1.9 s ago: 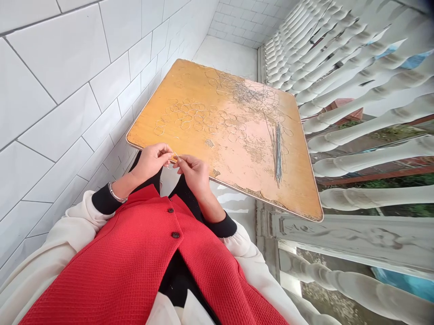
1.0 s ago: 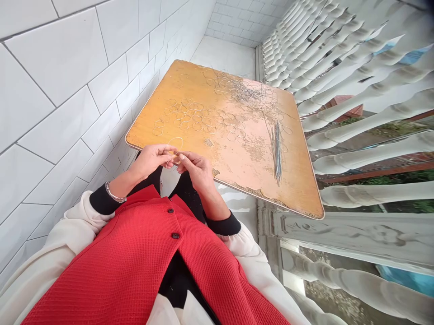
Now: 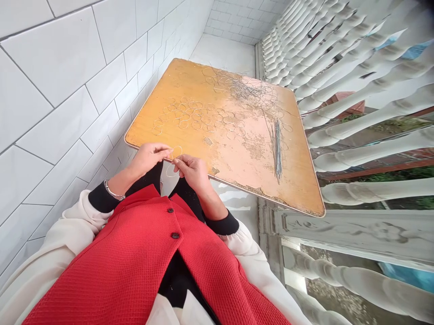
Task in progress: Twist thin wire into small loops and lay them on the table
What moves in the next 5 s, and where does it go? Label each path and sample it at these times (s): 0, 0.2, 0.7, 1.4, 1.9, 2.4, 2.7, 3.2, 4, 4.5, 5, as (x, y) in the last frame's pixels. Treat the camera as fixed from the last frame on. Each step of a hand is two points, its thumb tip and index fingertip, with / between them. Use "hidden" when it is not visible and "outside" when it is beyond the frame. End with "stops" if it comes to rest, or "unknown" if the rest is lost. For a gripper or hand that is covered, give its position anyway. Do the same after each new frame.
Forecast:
thin silver wire piece: (172, 160) (172, 161) (175, 161) (174, 160) (174, 161) (173, 161) (173, 161) (181, 156) (183, 157) stops
left hand: (174, 151)/(174, 152) (175, 154)/(181, 143) (174, 157)/(170, 159) (172, 157)/(176, 157) (172, 152)/(177, 152) (172, 153)/(173, 157) (174, 152)/(178, 148) (176, 156)/(174, 163) (175, 160)/(183, 158) (181, 160)/(186, 159) (184, 159)/(181, 166)
right hand: (172, 158)/(174, 168) (171, 160)/(174, 170) (175, 159)/(178, 170) (176, 155)/(176, 165) (177, 157)/(177, 166) (175, 158)/(175, 168) (177, 155)/(176, 165) (185, 150)/(179, 152) (191, 140)/(183, 149) (194, 137)/(185, 146) (193, 141)/(184, 148)

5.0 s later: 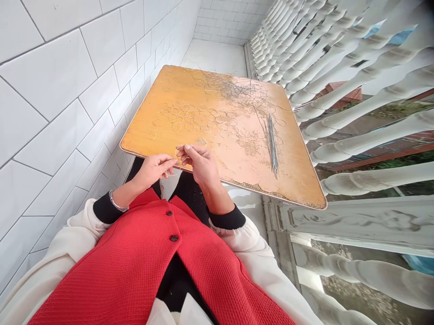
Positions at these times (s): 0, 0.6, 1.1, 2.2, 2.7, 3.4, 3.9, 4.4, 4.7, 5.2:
left hand: (178, 161)/(175, 169) (172, 154)/(169, 165) (178, 151)/(178, 160) (174, 155)/(175, 162) (172, 165)/(171, 168) (175, 165)/(175, 168) (173, 162)/(173, 165) (176, 157)/(175, 161) stops
right hand: (183, 144)/(177, 151) (180, 151)/(174, 155) (182, 147)/(177, 150) (182, 147)/(178, 149) (178, 147)/(175, 150) (191, 137)/(178, 158) (199, 140)/(178, 150) (181, 153)/(180, 161) (183, 152)/(181, 161) (180, 154)/(178, 162)

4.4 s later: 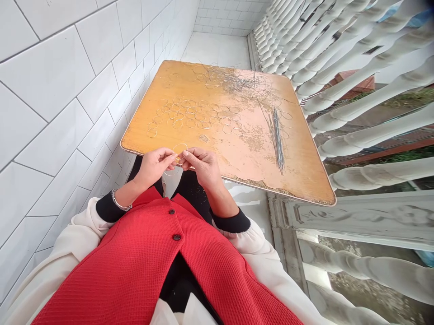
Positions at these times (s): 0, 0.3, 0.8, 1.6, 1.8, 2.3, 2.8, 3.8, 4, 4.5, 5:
thin silver wire piece: (180, 156) (179, 158) (178, 155) (171, 158) (170, 156) (173, 155) (173, 158) stops
left hand: (177, 155)/(176, 159) (175, 153)/(172, 160) (175, 152)/(174, 158) (174, 148)/(169, 155) (174, 148)/(169, 154) (173, 153)/(169, 158) (171, 156)/(168, 162) (172, 156)/(169, 161) (172, 163)/(170, 167) stops
right hand: (182, 150)/(181, 159) (183, 149)/(182, 159) (180, 152)/(179, 160) (172, 164)/(170, 168) (174, 160)/(171, 164) (177, 156)/(178, 161) (175, 155)/(177, 162) (174, 158)/(176, 162) (174, 158)/(176, 161) (174, 159)/(174, 159) (175, 157)/(175, 163)

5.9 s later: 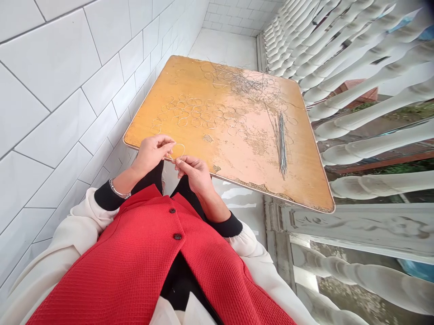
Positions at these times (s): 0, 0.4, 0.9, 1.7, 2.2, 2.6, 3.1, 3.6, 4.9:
left hand: (176, 144)/(174, 147) (175, 149)/(173, 150) (173, 159)/(170, 162) (171, 160)/(171, 160) (173, 159)/(168, 160) (171, 159)/(167, 161) (171, 157)/(168, 162) (171, 157)/(166, 161) (171, 153)/(168, 157)
right hand: (175, 160)/(176, 166) (177, 157)/(177, 163) (179, 155)/(177, 160) (179, 155)/(178, 157) (178, 156)/(179, 160) (178, 159)/(176, 162) (179, 159)/(180, 164) (180, 160)/(179, 166) (178, 157)/(175, 163)

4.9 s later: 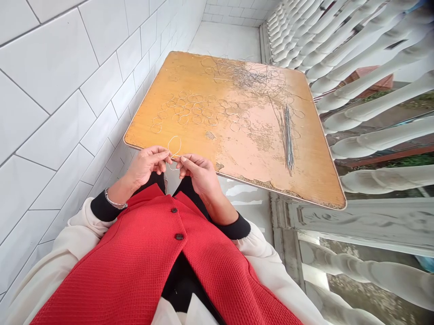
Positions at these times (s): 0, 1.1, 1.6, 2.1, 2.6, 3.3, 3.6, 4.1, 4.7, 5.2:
thin silver wire piece: (174, 157) (176, 157) (179, 160) (180, 161) (177, 160) (178, 159) (180, 155) (177, 131) (167, 133) (168, 133)
left hand: (172, 152)/(169, 157) (174, 154)/(171, 160) (177, 160)/(172, 166) (177, 161)/(172, 167) (175, 162)/(172, 167) (176, 158)/(173, 163) (178, 155)/(175, 161) (175, 130)/(173, 131) (161, 143)/(164, 137) (164, 143)/(166, 138)
right hand: (179, 156)/(176, 162) (181, 156)/(178, 158) (181, 150)/(175, 152) (181, 149)/(175, 152) (183, 153)/(176, 153) (181, 146)/(176, 144) (184, 150)/(181, 154) (177, 129)/(181, 133) (180, 148)/(170, 144) (172, 142)/(169, 138)

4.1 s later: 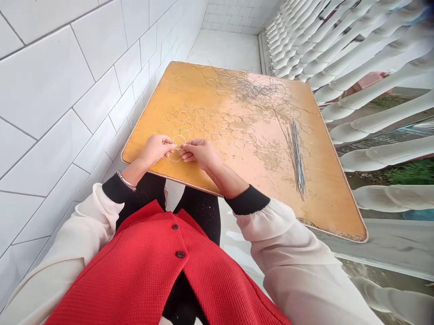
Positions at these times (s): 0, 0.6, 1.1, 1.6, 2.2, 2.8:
thin silver wire piece: (178, 147) (166, 150) (168, 149) (165, 149) stops
left hand: (175, 147)/(173, 148) (160, 160)/(164, 153) (163, 160)/(165, 154) (162, 161)/(164, 155) (150, 153)/(155, 150) (151, 155)/(156, 152)
right hand: (178, 145)/(182, 150) (181, 166)/(170, 161) (172, 159)/(169, 153) (171, 158)/(166, 153) (261, 98)/(254, 99) (227, 95)/(229, 96)

